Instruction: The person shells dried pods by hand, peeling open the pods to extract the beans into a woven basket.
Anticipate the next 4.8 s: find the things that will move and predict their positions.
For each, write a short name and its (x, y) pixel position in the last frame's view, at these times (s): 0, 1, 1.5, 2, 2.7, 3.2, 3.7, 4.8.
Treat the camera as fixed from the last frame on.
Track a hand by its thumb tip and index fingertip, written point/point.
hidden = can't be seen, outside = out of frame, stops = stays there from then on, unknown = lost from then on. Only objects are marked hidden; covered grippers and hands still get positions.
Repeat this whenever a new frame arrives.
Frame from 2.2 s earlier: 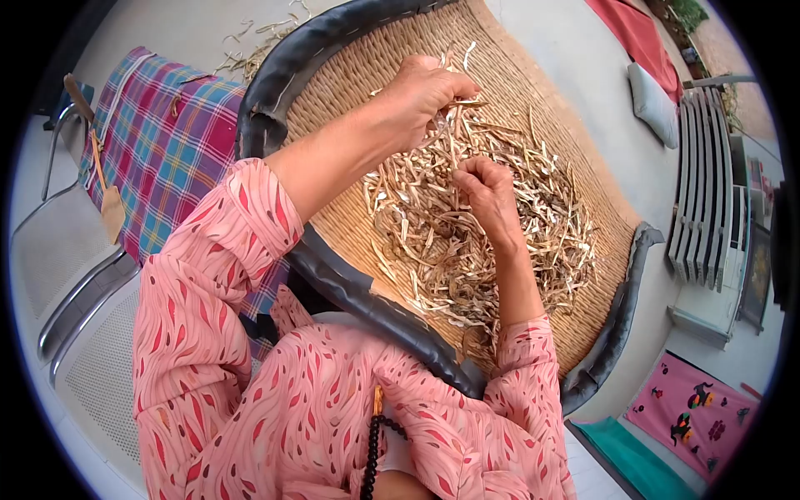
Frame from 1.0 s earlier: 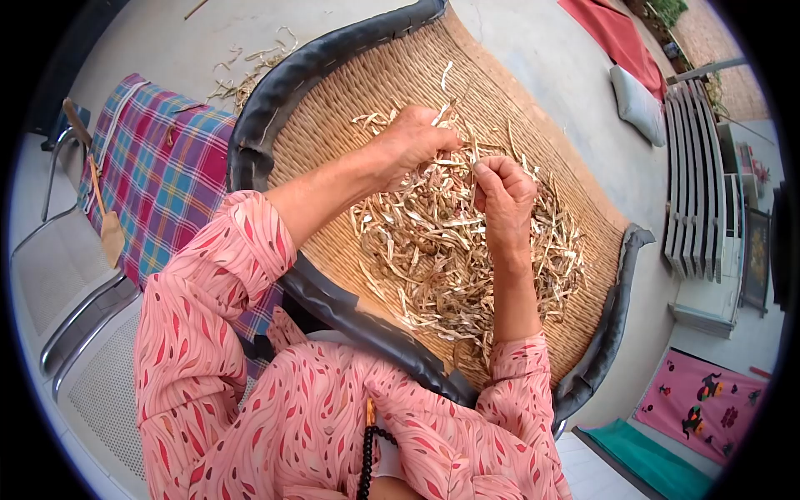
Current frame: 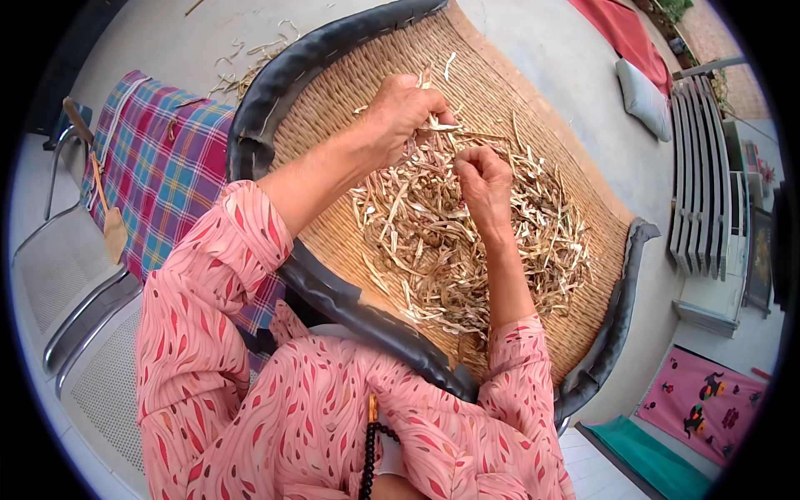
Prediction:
bunch of dried pod husks: (434, 120) (452, 123) (455, 121) (467, 117) (436, 106) (445, 101) (452, 97) (468, 109)
tan dried bean pod: (452, 152) (475, 134) (469, 135) (470, 150) hidden hidden hidden hidden
brown dried bean pod: hidden hidden hidden hidden hidden (476, 139) (481, 136) (500, 132)
left hand: (446, 105)/(441, 106) (466, 138)/(461, 141) (467, 136)/(461, 143) (472, 144)/(468, 147) (446, 90)/(440, 99) (459, 120)/(453, 121) (472, 132)/(468, 129) (478, 133)/(476, 133)
right hand: (462, 160)/(459, 163) (463, 159)/(462, 160) (460, 161)/(459, 167) (473, 163)/(475, 165) (444, 166)/(453, 169) (474, 150)/(473, 158) (470, 143)/(466, 149) (499, 142)/(487, 143)

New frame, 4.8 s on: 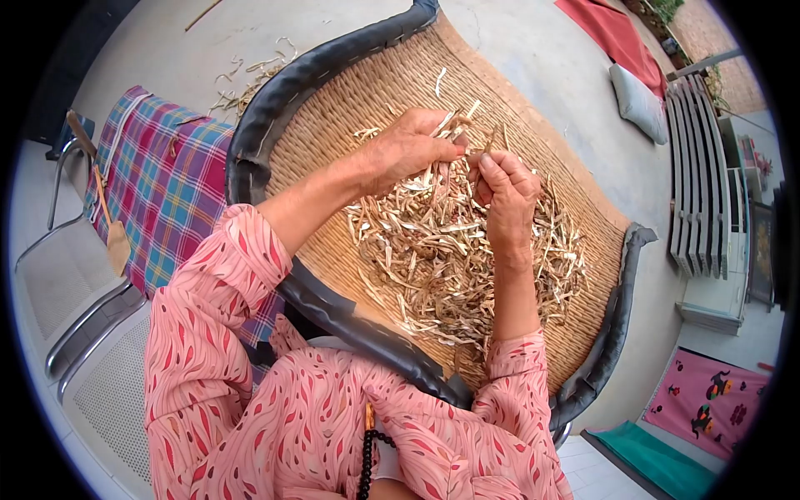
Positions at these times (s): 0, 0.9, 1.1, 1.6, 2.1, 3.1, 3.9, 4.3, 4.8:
pale dried bean pod: hidden hidden hidden (427, 130) (392, 61) (453, 133) (446, 145) (446, 148) (452, 149)
left hand: (463, 150)/(462, 150) (336, 4)/(342, 12) (313, 20)/(317, 22) (350, 20)/(361, 23) (394, 43)/(398, 47) (454, 125)/(446, 125) (446, 116)/(441, 118) (450, 122)/(446, 120) (452, 133)/(455, 129)
right hand: (484, 157)/(473, 159) (477, 149)/(472, 150) (444, 135)/(447, 145) (432, 130)/(431, 124) (377, 88)/(381, 92) (456, 137)/(462, 137) (448, 155)/(445, 153) (445, 161)/(443, 159) (455, 160)/(452, 158)

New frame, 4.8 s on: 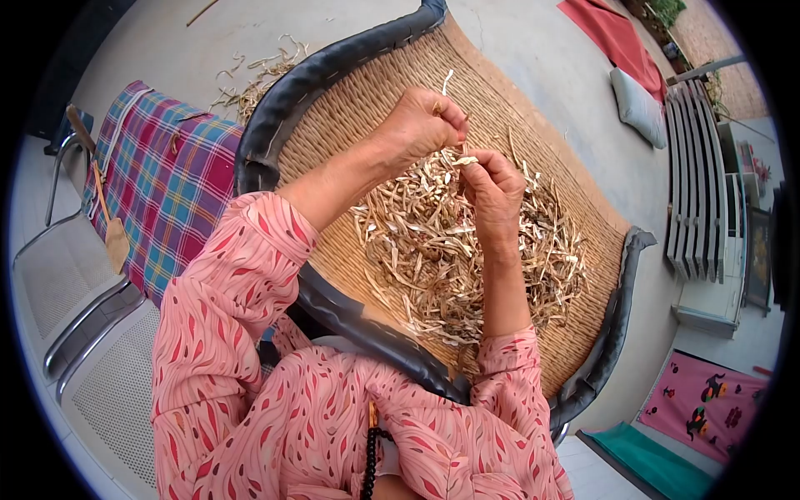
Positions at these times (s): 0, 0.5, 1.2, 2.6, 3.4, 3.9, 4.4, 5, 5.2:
pale dried bean pod: (464, 152) (467, 153) (469, 153) (471, 147) (471, 150) (469, 151) (446, 117) (440, 108) (432, 112)
left hand: (464, 137)/(467, 132) (464, 143)/(474, 135) (463, 146)/(472, 140) (474, 130)/(472, 135) (474, 153)/(470, 155) (471, 141)/(466, 150) (437, 98)/(440, 102) (457, 120)/(454, 128) (454, 130)/(449, 133)
right hand: (466, 163)/(462, 161) (470, 164)/(465, 167) (478, 163)/(471, 165) (488, 157)/(479, 157) (485, 159)/(478, 159) (482, 159)/(474, 161) (451, 202)/(452, 197) (435, 204)/(446, 200) (452, 192)/(456, 192)

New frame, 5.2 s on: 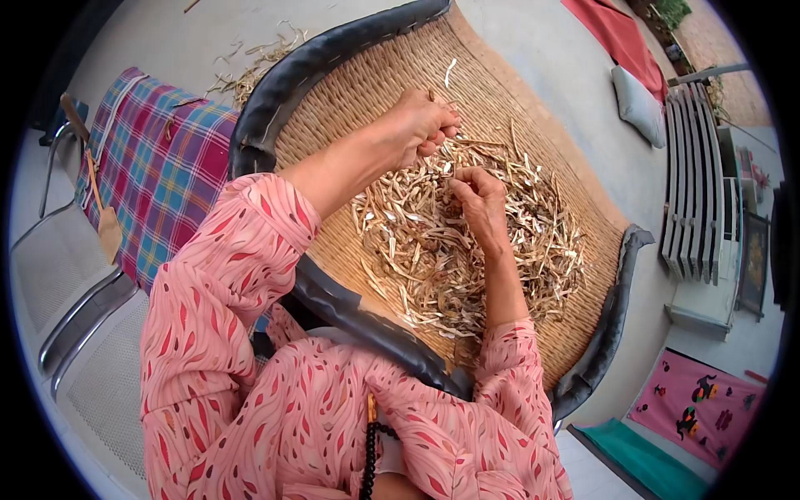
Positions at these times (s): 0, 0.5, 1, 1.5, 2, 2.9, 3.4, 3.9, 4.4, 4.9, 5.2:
short dark dried pod: (451, 179) (468, 158) (465, 159) (469, 159) (473, 152) hidden hidden hidden hidden hidden hidden
long dried bean pods: hidden hidden hidden hidden hidden hidden hidden (486, 143) (461, 115) (474, 140) (465, 144)
left hand: (458, 119)/(453, 122) (477, 145)/(465, 149) (466, 150)/(454, 147) (475, 144)/(467, 148) (470, 138)/(459, 144) (412, 31)/(410, 35) (433, 60)/(434, 69) (439, 62)/(440, 68) (467, 116)/(459, 128) (476, 130)/(465, 143) (482, 134)/(483, 147)
right hand: (453, 182)/(457, 182) (473, 168)/(476, 167) (468, 169)/(470, 174) (475, 167)/(476, 167) (484, 158)/(476, 152) (520, 147)/(520, 152) (511, 138)/(512, 140) (485, 141)/(490, 143) (461, 145)/(469, 151) (481, 153)/(477, 162) (468, 146)/(456, 153)

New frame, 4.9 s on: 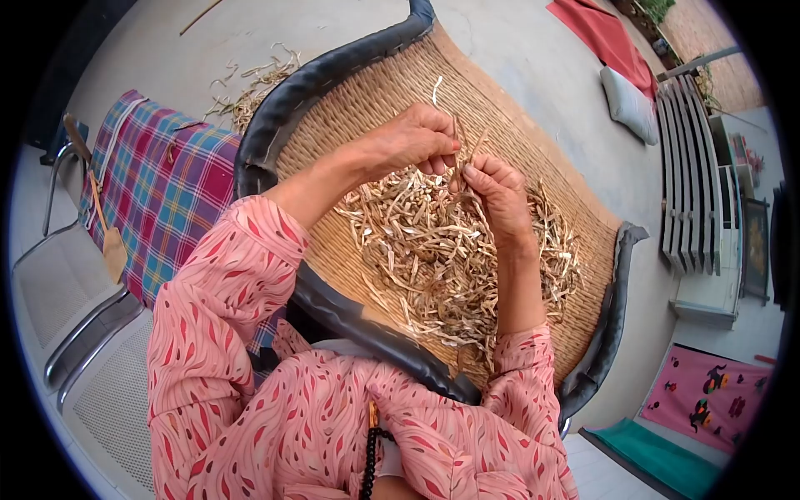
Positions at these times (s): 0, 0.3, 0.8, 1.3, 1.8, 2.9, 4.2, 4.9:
long dried bean pods: (460, 152) (452, 157) (429, 143) (430, 152) (440, 117) (470, 149) (435, 101) (412, 85)
left hand: (461, 143)/(451, 155) (467, 146)/(469, 159) (428, 106)/(438, 118) (429, 100)/(441, 113) (457, 128)/(445, 140) (474, 167)/(455, 173) (440, 109)/(436, 118) (427, 89)/(427, 101)
right hand: (467, 164)/(464, 173) (455, 159)/(444, 166) (433, 170)/(434, 157) (429, 172)/(421, 168) (458, 171)/(456, 169) (471, 166)/(465, 169) (455, 138)/(443, 146) (442, 166)/(440, 170)

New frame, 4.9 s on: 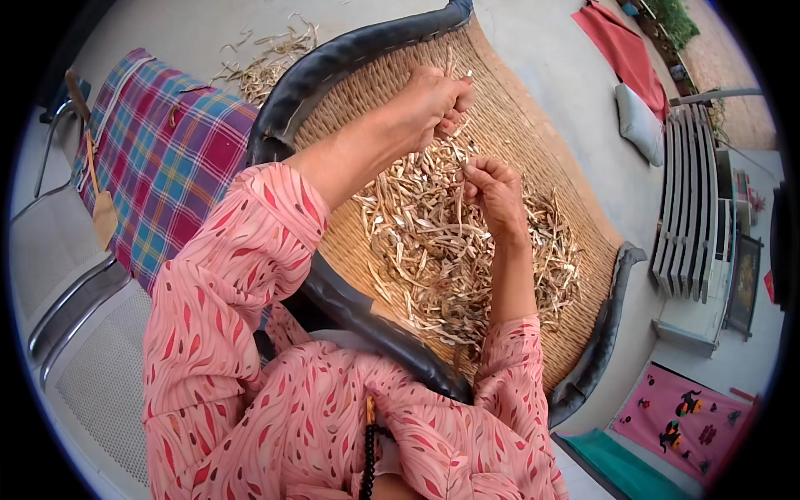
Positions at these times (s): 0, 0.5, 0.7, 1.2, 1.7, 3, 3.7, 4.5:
long dried bean pods: (455, 77) (466, 89) (460, 66) (467, 82) (488, 120) (460, 70) (483, 112) (499, 138)
small dried bean pod: hidden hidden hidden hidden hidden (430, 157) (476, 146) (484, 155)
left hand: (470, 85)/(468, 98) (473, 100)/(470, 111) (473, 70)/(464, 86) (480, 94)/(465, 106) (484, 144)/(481, 144) (480, 79)/(465, 92) (481, 141)/(471, 147) (477, 143)/(470, 140)
right hand: (468, 165)/(465, 168) (484, 108)/(479, 115) (428, 159)/(436, 162) (467, 156)/(465, 160) (485, 159)/(482, 160) (431, 163)/(432, 170) (477, 153)/(477, 155) (477, 160)/(478, 162)

